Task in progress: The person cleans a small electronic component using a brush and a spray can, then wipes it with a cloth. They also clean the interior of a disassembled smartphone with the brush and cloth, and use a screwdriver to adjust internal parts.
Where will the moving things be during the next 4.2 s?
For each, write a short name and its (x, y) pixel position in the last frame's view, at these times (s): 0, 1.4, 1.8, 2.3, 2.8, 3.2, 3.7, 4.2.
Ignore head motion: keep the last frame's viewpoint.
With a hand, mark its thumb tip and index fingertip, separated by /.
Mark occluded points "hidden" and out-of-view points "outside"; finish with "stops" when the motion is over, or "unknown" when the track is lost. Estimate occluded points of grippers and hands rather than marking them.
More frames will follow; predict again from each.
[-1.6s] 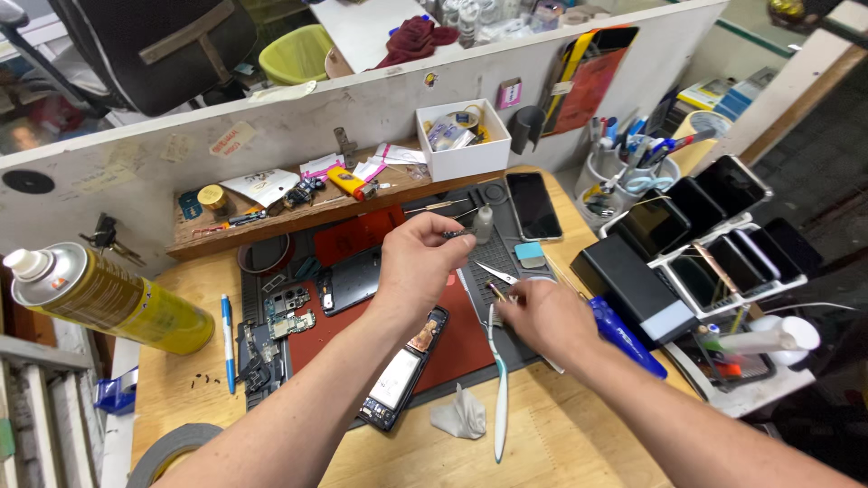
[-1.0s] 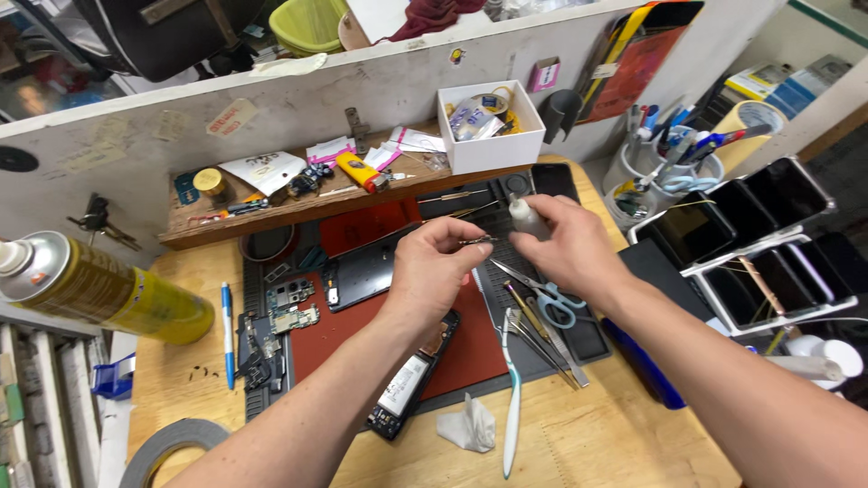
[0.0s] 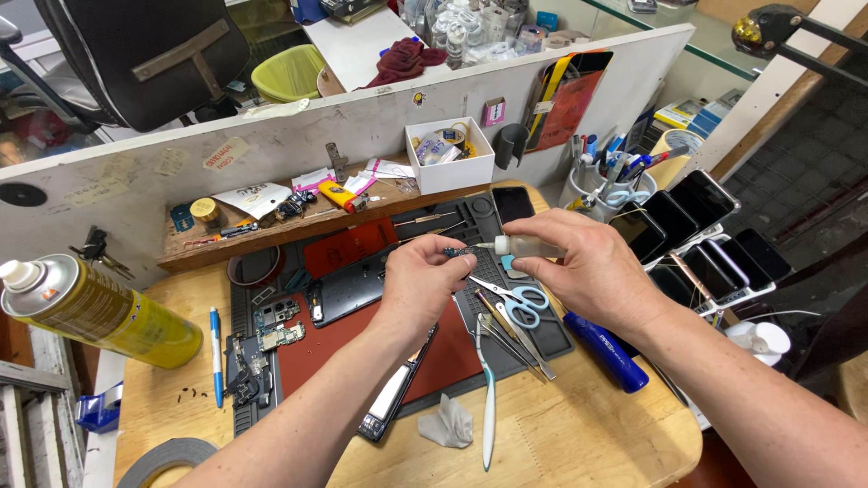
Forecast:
small circuit board with flex cables: (456, 252) (442, 257) (446, 252) (451, 254) (455, 260) (461, 264) (477, 259) (473, 260)
small clear dropper bottle: (529, 245) (488, 230) (468, 219) (471, 235) stops
white and teal toothbrush: (488, 393) (488, 393) (488, 393) (488, 393) (492, 389) (527, 284) (536, 264) (543, 249)
left hand: (473, 259)/(468, 255) (457, 263)/(453, 261) (459, 259)/(453, 254) (464, 261)/(461, 255) (474, 268)/(469, 262) (476, 272)/(472, 266) (495, 265)/(492, 263) (488, 267)/(483, 266)
right hand: (520, 267)/(510, 232) (476, 242)/(487, 221) (464, 234)/(472, 206) (489, 247)/(500, 226) (480, 364)/(491, 344) (528, 297)/(517, 278) (542, 272)/(527, 231) (541, 275)/(521, 234)

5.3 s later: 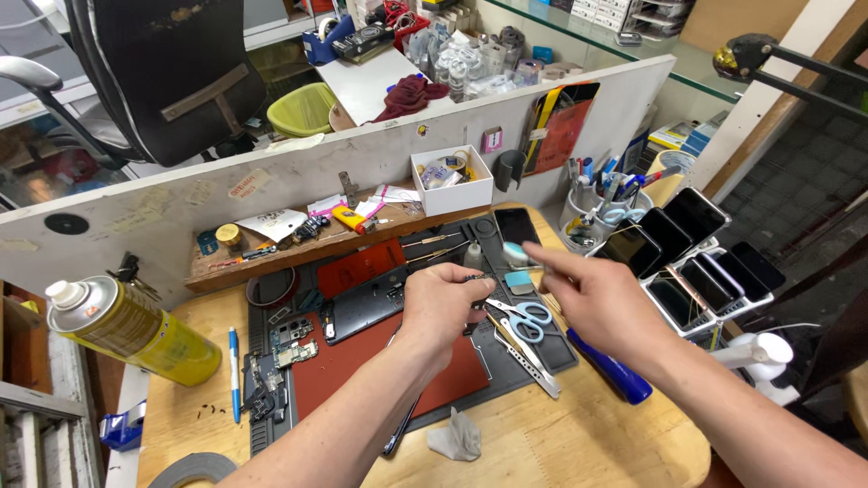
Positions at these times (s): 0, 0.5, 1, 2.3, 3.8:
small circuit board with flex cables: (475, 281) (484, 281) (489, 278) (492, 284) (494, 270)
white and teal toothbrush: (537, 266) (541, 256) (538, 261) (544, 267) (566, 266)
left hand: (492, 284)/(489, 284) (498, 279)/(495, 279) (501, 279)/(498, 279) (505, 282)/(503, 283) (511, 275)/(510, 270)
right hand: (540, 288)/(523, 251) (542, 282)/(523, 247) (546, 287)/(524, 250) (555, 284)/(533, 250) (573, 281)/(554, 248)

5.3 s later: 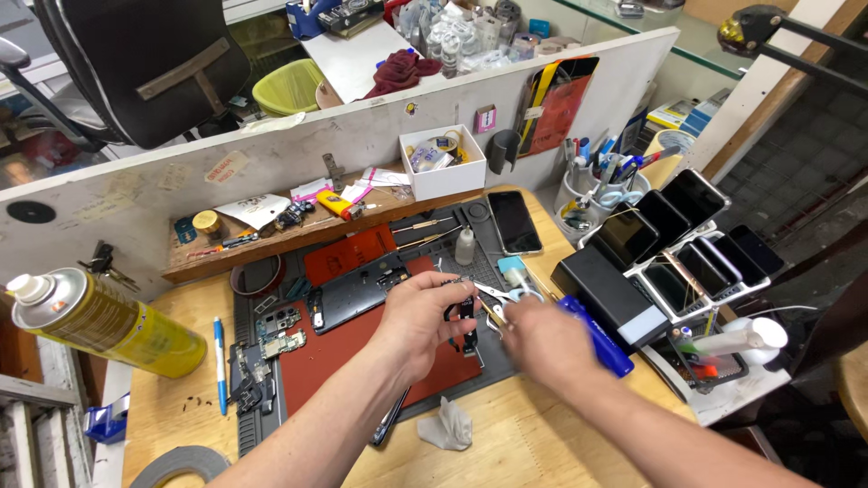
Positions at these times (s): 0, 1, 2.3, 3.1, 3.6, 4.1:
small circuit board with flex cables: (462, 305) (480, 266) (490, 258) (488, 256) (491, 257) (503, 274)
white and teal toothbrush: (528, 290) (549, 325) stops
perforated metal tweezers: hidden (513, 262) (525, 260) (528, 258) (527, 259) (531, 276)
left hand: (469, 285)/(465, 284) (489, 275)/(491, 267) (501, 267)/(502, 264) (505, 265)/(499, 259) (505, 268)/(500, 264) (512, 286)/(506, 281)
right hand: (505, 333)/(512, 317) (515, 262)/(500, 269) (521, 259)/(528, 272) (536, 256)/(518, 260) (532, 259)/(519, 266) (527, 275)/(537, 285)

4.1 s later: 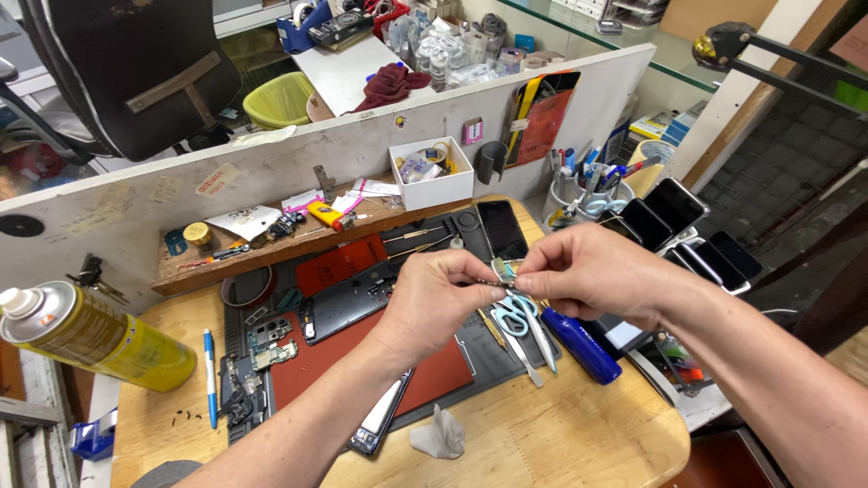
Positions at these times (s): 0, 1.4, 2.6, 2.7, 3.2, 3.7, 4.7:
small circuit board with flex cables: (492, 283) (493, 277) hidden hidden (485, 248) (482, 246) (443, 327)
perforated metal tweezers: (519, 285) (520, 278) hidden hidden (516, 242) (517, 241) (506, 355)
left hand: (502, 294)/(496, 290) (499, 287)/(494, 281) (487, 290)/(488, 286) (492, 291)/(495, 290) (487, 253)/(478, 250) (493, 251)/(486, 247) (447, 304)/(448, 301)
right hand: (516, 283)/(526, 293) (519, 278)/(521, 287) (514, 290)/(513, 284) (518, 291)/(514, 283) (523, 251)/(517, 262) (520, 245)/(510, 253) (480, 333)/(489, 328)

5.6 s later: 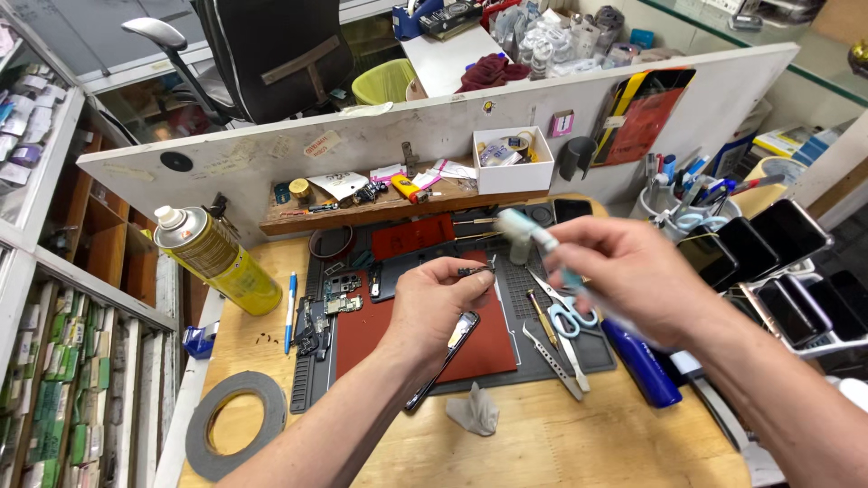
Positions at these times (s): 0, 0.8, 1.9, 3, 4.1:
small circuit board with flex cables: (473, 272) (251, 289) (228, 277) (291, 259) (554, 242)
white and teal toothbrush: (556, 253) (195, 203) (169, 212) (280, 206) (620, 243)
left hand: (489, 278)/(487, 273) (254, 270)/(260, 267) (235, 265)/(244, 264) (292, 246)/(300, 243) (563, 248)/(567, 245)
right hand: (541, 260)/(522, 261) (237, 206)/(217, 177) (219, 210)/(197, 193) (314, 208)/(306, 168) (602, 257)/(594, 214)

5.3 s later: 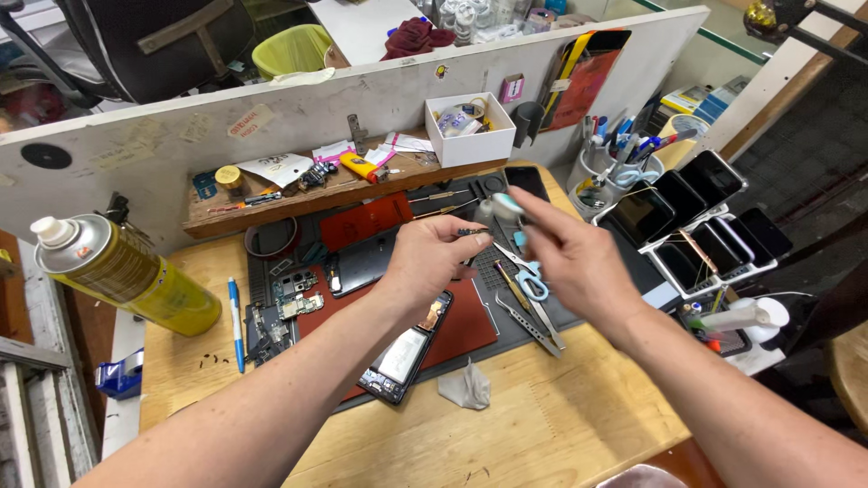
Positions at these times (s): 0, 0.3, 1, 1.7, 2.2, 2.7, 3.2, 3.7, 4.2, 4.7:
small circuit board with flex cables: (471, 233) (468, 225) (422, 259) (405, 266) (424, 268) (380, 259) (388, 245) (394, 240) (397, 237) (406, 241)
white and teal toothbrush: (528, 222) (522, 226) (565, 273) (559, 285) (559, 285) (559, 285) hidden hidden hidden hidden
crumpled white wiping cloth: (465, 388) (465, 388) (465, 388) (465, 388) (465, 388) (459, 345) (433, 250) (441, 241) (450, 233) (462, 230)
left hand: (485, 238)/(489, 237) (482, 231)/(484, 229) (420, 230)/(425, 233) (398, 283)/(405, 265) (414, 292)/(407, 282) (390, 262)/(386, 266) (419, 252)/(424, 259) (428, 245)/(426, 250) (429, 236)/(430, 246) (423, 232)/(430, 241)
right hand: (529, 241)/(516, 198) (526, 244)/(515, 198) (565, 290)/(564, 254) (444, 266)/(436, 300) (437, 264)/(432, 270) (458, 341)/(461, 339) (437, 242)/(428, 248) (441, 234)/(435, 253) (457, 225)/(451, 241) (478, 220)/(466, 224)

